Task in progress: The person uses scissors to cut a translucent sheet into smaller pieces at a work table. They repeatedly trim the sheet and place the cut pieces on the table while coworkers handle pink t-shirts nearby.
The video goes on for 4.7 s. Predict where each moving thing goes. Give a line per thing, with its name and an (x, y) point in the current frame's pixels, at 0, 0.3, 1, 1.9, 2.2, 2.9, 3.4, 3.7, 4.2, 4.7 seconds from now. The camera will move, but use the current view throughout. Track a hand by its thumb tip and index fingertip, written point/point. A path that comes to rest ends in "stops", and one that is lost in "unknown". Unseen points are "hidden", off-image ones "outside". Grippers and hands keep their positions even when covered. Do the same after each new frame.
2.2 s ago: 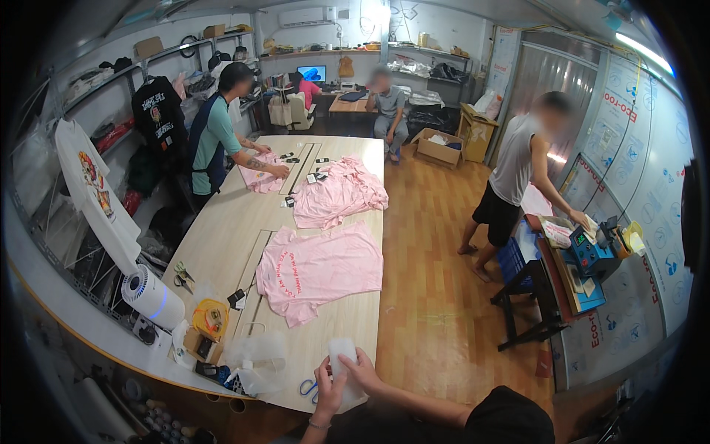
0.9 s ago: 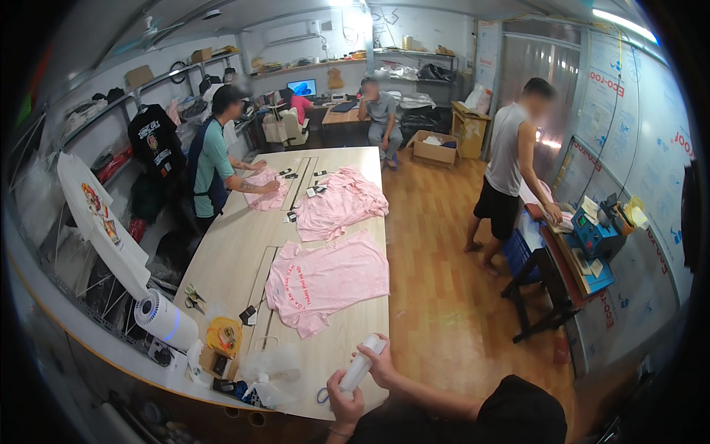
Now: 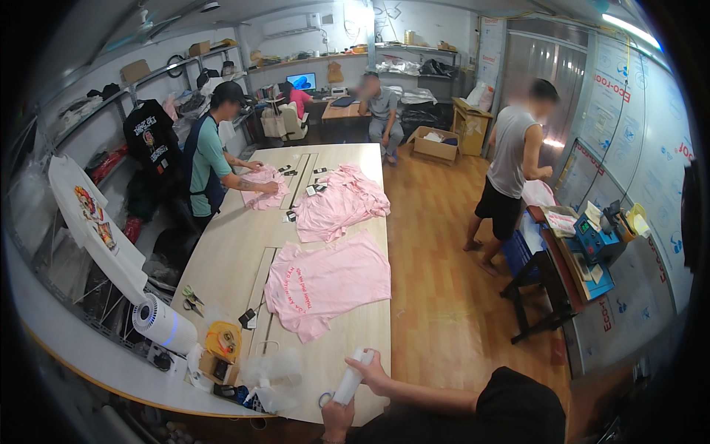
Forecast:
blue-handled scissors: (327, 398) (327, 398) (327, 398) (327, 398) (327, 398) (327, 398) (327, 398) (340, 392) (336, 395) (339, 390)
curled translucent white sheet stack: (352, 377) (324, 366) (329, 381) (350, 354) (335, 349) (329, 346) (373, 334) (381, 330) (372, 329) (373, 331)
left hand: (352, 396)/(347, 398) (328, 382)/(332, 381) (332, 387)/(320, 377) (357, 372)/(349, 360) (350, 366)/(338, 355) (328, 363)/(323, 360) (336, 377)/(337, 378) (343, 404)/(332, 396) (342, 405)/(328, 401) (347, 399)/(331, 389)
right hand: (347, 360)/(364, 351) (330, 370)/(329, 371) (338, 388)/(338, 390) (356, 347)/(352, 346) (346, 362)/(350, 365) (335, 355)/(333, 359) (366, 344)/(361, 346) (373, 339)/(370, 341) (366, 336)/(361, 340) (367, 340)/(361, 342)

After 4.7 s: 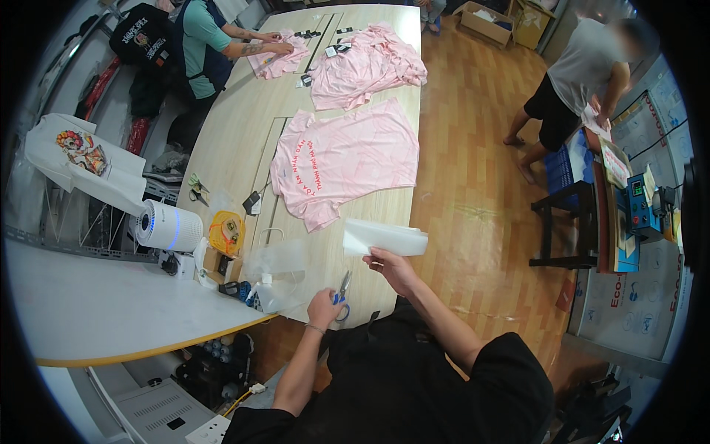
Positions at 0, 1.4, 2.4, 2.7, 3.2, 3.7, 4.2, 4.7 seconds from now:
curled translucent white sheet stack: (385, 239) (372, 266) (354, 264) (357, 246) (345, 256) (352, 247) stops
left hand: (347, 306)/(333, 291) (361, 292)/(335, 249) (327, 276)/(321, 266) (343, 271)/(332, 264) (346, 286)/(348, 274) (361, 276)/(356, 270) (365, 284)/(361, 284) (362, 283)/(361, 278)
right hand: (375, 250)/(369, 250) (364, 278)/(355, 271) (349, 284)/(344, 275) (350, 269)/(346, 265) (350, 282)/(350, 278) (369, 244)/(361, 258) (375, 241)/(366, 258) (371, 244)/(365, 251)

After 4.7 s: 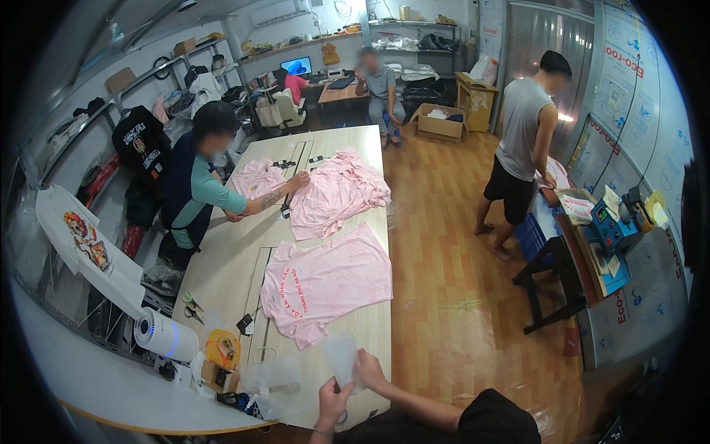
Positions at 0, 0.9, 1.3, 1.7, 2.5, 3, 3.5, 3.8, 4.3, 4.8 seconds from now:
curled translucent white sheet stack: (342, 361) (343, 383) (342, 385) (331, 383) (333, 376) (344, 380) (256, 382) stops
thin translucent sheet: (273, 386) (273, 386) (273, 386) (273, 386) (273, 386) (273, 386) (273, 386) (273, 386) (273, 386) (293, 383)
left hand: (353, 385)/(351, 381) (344, 385)/(340, 376) (342, 386)/(337, 375) (333, 382)/(326, 371) (343, 384)/(330, 370) (346, 394)/(336, 384) (264, 395)/(250, 388) (265, 398)/(245, 384) (283, 404)/(260, 385) (281, 402)/(256, 387)
right hand: (356, 352)/(353, 359) (339, 378)/(339, 375) (345, 369)/(354, 376) (340, 384)/(342, 383) (345, 386)/(342, 381) (350, 381)/(349, 379) (340, 388)/(339, 376) (343, 402)/(333, 385) (325, 405)/(310, 386) (319, 391)/(318, 384)

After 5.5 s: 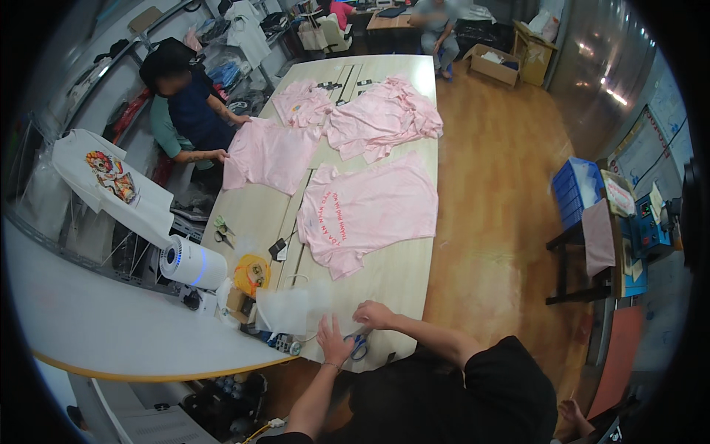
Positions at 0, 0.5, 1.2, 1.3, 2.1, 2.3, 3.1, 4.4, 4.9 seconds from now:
thin translucent sheet: (343, 317) (359, 317) (380, 314) (381, 315) (405, 310) (399, 312) (406, 305) (376, 310) (383, 307)
left hand: (353, 339)/(334, 314) (369, 325)/(363, 317) (360, 335)/(360, 331) (360, 335)/(360, 331) (351, 363)/(346, 357) (352, 358)/(345, 350) (368, 346)/(366, 345) (379, 344)/(373, 327) (378, 343)/(374, 334)
right hand: (359, 320)/(355, 318) (377, 306)/(384, 292) (389, 301)/(377, 297) (387, 304)/(376, 300) (398, 298)/(393, 288) (398, 298)/(394, 287) (398, 296)/(401, 279) (389, 297)/(385, 276) (387, 296)/(383, 276)

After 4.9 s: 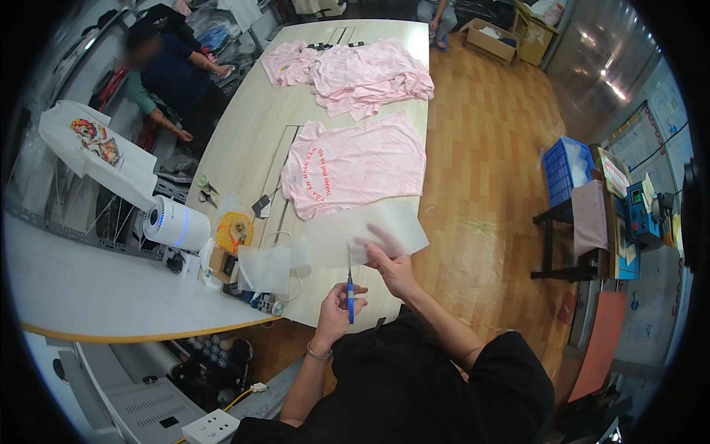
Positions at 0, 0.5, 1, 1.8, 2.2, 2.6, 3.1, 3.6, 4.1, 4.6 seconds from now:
blue-handled scissors: (351, 286) (343, 289) (349, 287) (333, 294) (328, 294) (372, 296) (382, 306) (383, 318) (354, 293) (353, 289)
thin translucent sheet: (366, 235) (356, 241) (367, 239) (351, 238) (382, 224) (384, 259) (382, 276) (377, 282) (372, 270) (372, 268)
left hand: (362, 299)/(358, 289) (361, 300)/(356, 294) (361, 300)/(356, 296) (358, 303)/(350, 293) (347, 308)/(337, 295) (348, 313)/(343, 298) (346, 306)/(346, 290) (355, 314)/(352, 300) (359, 313)/(356, 303) (359, 309)/(355, 300)
right hand: (372, 246)/(368, 226) (368, 253)/(365, 234) (369, 254)/(365, 236) (360, 250)/(354, 235) (388, 229)/(383, 224) (385, 252)/(383, 253) (383, 271)/(382, 271) (374, 272)/(374, 272) (380, 274)/(378, 270) (377, 278)/(375, 273)

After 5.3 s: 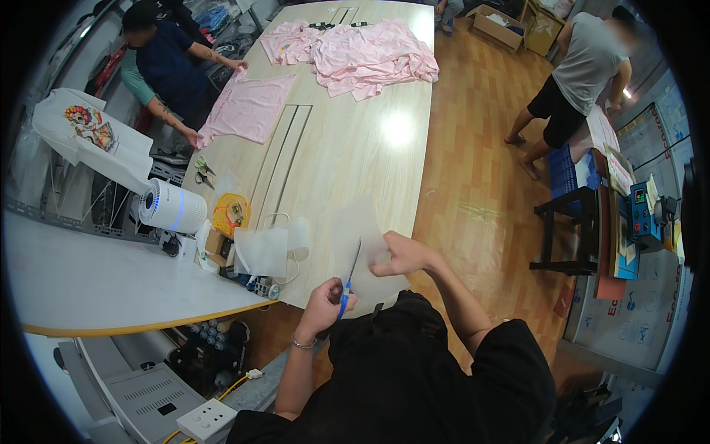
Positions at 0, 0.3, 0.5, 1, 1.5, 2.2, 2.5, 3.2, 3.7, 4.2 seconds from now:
blue-handled scissors: (348, 286) (350, 284) (349, 283) (334, 282) (360, 284) (360, 293) (363, 299) (354, 263) (360, 258) (348, 278)
thin translucent sheet: (365, 251) (365, 251) (364, 250) (387, 208) (379, 215) (374, 256) (383, 254) (348, 220) (373, 207) (362, 234)
left hand: (358, 298)/(340, 298) (357, 298)/(341, 296) (358, 297)/(348, 292) (348, 301)/(342, 289) (370, 306)/(365, 290) (373, 313)/(366, 296) (374, 318)/(367, 302) (366, 275)/(357, 266) (368, 279)/(361, 264) (355, 298)/(354, 284)
right hand: (377, 268)/(371, 263) (377, 271)/(371, 264) (372, 267)/(369, 259) (403, 203)/(402, 198) (379, 223)/(381, 210) (377, 263)/(371, 259) (374, 271)/(370, 270) (359, 224)/(356, 224) (370, 228)/(366, 231) (357, 254)/(358, 252)

